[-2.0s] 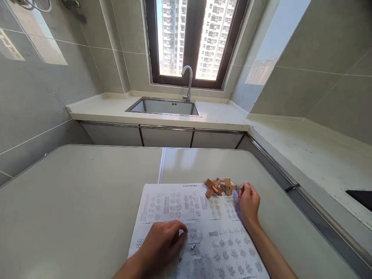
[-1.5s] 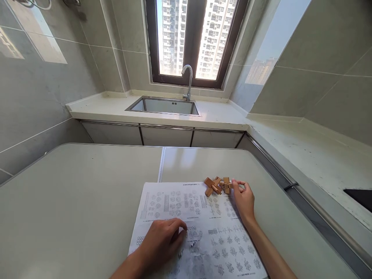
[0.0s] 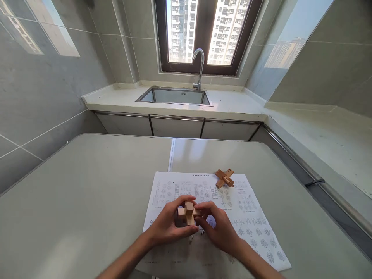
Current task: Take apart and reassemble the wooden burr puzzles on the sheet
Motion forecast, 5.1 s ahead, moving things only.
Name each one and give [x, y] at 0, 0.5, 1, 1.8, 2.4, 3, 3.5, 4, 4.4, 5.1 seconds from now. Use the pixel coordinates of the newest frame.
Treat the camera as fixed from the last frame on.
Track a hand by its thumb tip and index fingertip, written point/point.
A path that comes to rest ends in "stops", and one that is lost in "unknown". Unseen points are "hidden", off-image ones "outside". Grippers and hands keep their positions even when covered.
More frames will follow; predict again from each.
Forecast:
light wooden burr puzzle (main notched piece): [188, 213] [192, 217] [191, 222] [193, 213] [194, 213] [193, 224] [196, 229] [197, 229] [197, 229] [195, 220]
left hand: [197, 230]/[196, 200] [198, 240]/[197, 203] [195, 244]/[197, 196] [198, 231]/[197, 198] [194, 220]/[199, 201] [201, 249]/[198, 209] [206, 263]/[202, 214] [207, 266]/[204, 215] [207, 261]/[202, 217] [209, 243]/[199, 205]
right hand: [198, 216]/[197, 211] [198, 220]/[195, 219] [198, 220]/[196, 222] [201, 215]/[199, 214] [200, 213]/[199, 214] [200, 226]/[194, 228] [203, 234]/[202, 239] [205, 235]/[203, 244] [197, 236]/[205, 244] [201, 222]/[203, 229]

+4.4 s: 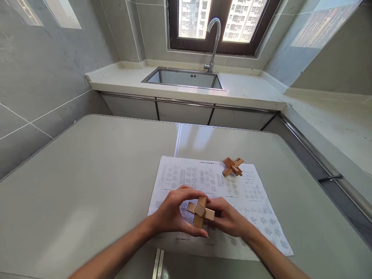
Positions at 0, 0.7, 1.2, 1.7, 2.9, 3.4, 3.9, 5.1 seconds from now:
light wooden burr puzzle (main notched piece): [201, 212] [199, 202] [199, 204] [199, 202] [185, 188] [187, 186] [200, 186] [201, 197]
left hand: [210, 241]/[207, 200] [213, 225]/[204, 189] [213, 225]/[205, 189] [210, 225]/[204, 188] [180, 179]/[193, 184] [180, 178]/[190, 192] [201, 196]/[203, 196] [204, 206]/[205, 203]
right hand: [200, 217]/[208, 225] [204, 205]/[206, 211] [205, 206]/[204, 211] [206, 221]/[194, 197] [200, 205]/[197, 184] [197, 208]/[196, 186] [204, 195]/[202, 192] [210, 202]/[208, 218]

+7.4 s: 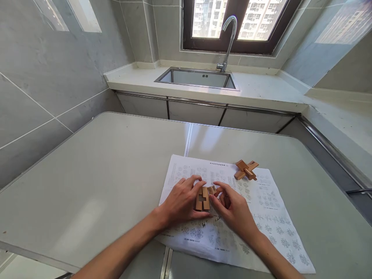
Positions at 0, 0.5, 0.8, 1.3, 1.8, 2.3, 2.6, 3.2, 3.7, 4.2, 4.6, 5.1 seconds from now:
light wooden burr puzzle (main notched piece): [199, 200] [199, 202] [199, 202] [183, 177] [174, 168] stops
light wooden notched bar: [206, 198] [205, 199] [204, 200] [187, 175] [178, 166] stops
light wooden key bar with wide notch: [213, 191] [211, 192] [210, 199] [191, 173] [181, 164] stops
dark wooden cross puzzle (main notched slat): [246, 170] [246, 170] [246, 170] [246, 170] [246, 170] [246, 170] [246, 170] [246, 170] [246, 170] [246, 170] [244, 168] [234, 170]
left hand: [210, 218]/[207, 185] [212, 216]/[207, 190] [211, 215]/[209, 189] [195, 183]/[187, 168] [184, 170]/[176, 159] [188, 172]/[183, 163] [194, 201]/[191, 210] [191, 207]/[188, 213] [192, 207]/[188, 213] [192, 206]/[188, 213] [192, 206]/[188, 213] [195, 201]/[191, 210]
right hand: [212, 195]/[213, 187] [213, 194]/[211, 190] [214, 196]/[209, 190] [213, 197]/[209, 190] [212, 197]/[207, 194] [212, 197]/[207, 194] [212, 194]/[207, 194] [218, 189]/[218, 196] [244, 176]/[249, 190] [252, 170]/[253, 186] [250, 171]/[253, 183] [233, 177]/[233, 194]

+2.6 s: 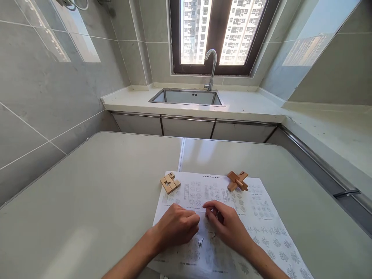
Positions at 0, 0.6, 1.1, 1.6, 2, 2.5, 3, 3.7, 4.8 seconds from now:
dark wooden cross puzzle (main notched slat): [237, 181] [237, 181] [237, 181] [237, 181] [236, 180] [225, 182] [209, 205] [201, 216] [201, 214]
left hand: [190, 219]/[187, 229] [187, 227]/[185, 233] [189, 226]/[185, 233] [188, 225]/[184, 234] [189, 225]/[184, 233] [191, 219]/[187, 230] [201, 226]/[199, 195] [210, 254]/[207, 200] [211, 252]/[210, 202]
right hand: [208, 210]/[203, 210] [213, 204]/[214, 211] [237, 188]/[243, 203] [244, 181]/[247, 198] [242, 183]/[247, 195] [226, 190]/[229, 208] [215, 216]/[230, 236] [210, 219]/[229, 238] [205, 216]/[206, 213]

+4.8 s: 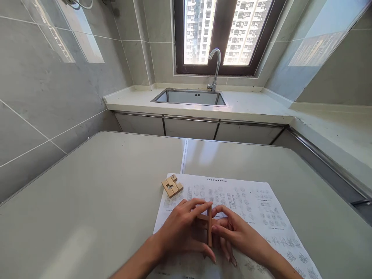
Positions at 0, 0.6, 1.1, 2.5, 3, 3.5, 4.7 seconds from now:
dark wooden cross puzzle (main notched slat): [206, 222] [206, 221] [196, 206] [204, 216] [207, 217] [191, 178] [203, 195]
dark wooden slat with closed slot: [210, 226] [208, 235] [217, 212] [210, 226] [212, 224] [234, 202] [220, 205]
left hand: [217, 264]/[215, 208] [206, 223]/[215, 213] [198, 204]/[203, 211] [211, 209]/[216, 217] [214, 207]/[216, 215] [194, 173]/[201, 179] [206, 195]/[194, 201]
right hand: [210, 224]/[211, 220] [206, 254]/[207, 203] [216, 230]/[217, 197] [208, 246]/[211, 206] [210, 237]/[214, 207] [228, 216]/[235, 189] [222, 214]/[207, 193]

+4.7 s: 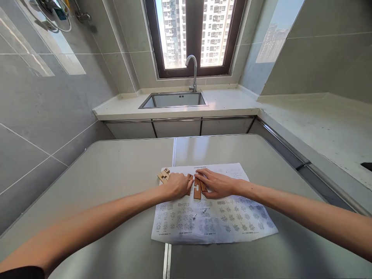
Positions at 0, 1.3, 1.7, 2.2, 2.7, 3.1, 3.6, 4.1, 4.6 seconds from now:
dark wooden cross puzzle (main notched slat): [189, 180] [170, 193] stops
dark wooden slat with closed slot: [203, 185] [181, 199] [181, 203] stops
dark wooden slat with side notch: [198, 188] [174, 202] [175, 203] [176, 202] stops
left hand: [193, 181]/[185, 187] [160, 176]/[162, 165] [163, 183]/[166, 170] [165, 183]/[165, 170] [167, 188]/[165, 170] stops
right hand: [205, 192]/[193, 179] [180, 209]/[170, 189] [178, 215]/[170, 193] [179, 213]/[174, 192] [181, 211]/[178, 191] [181, 212]/[178, 192] [181, 211]/[178, 193] [181, 212]/[178, 193] [186, 209]/[186, 189]

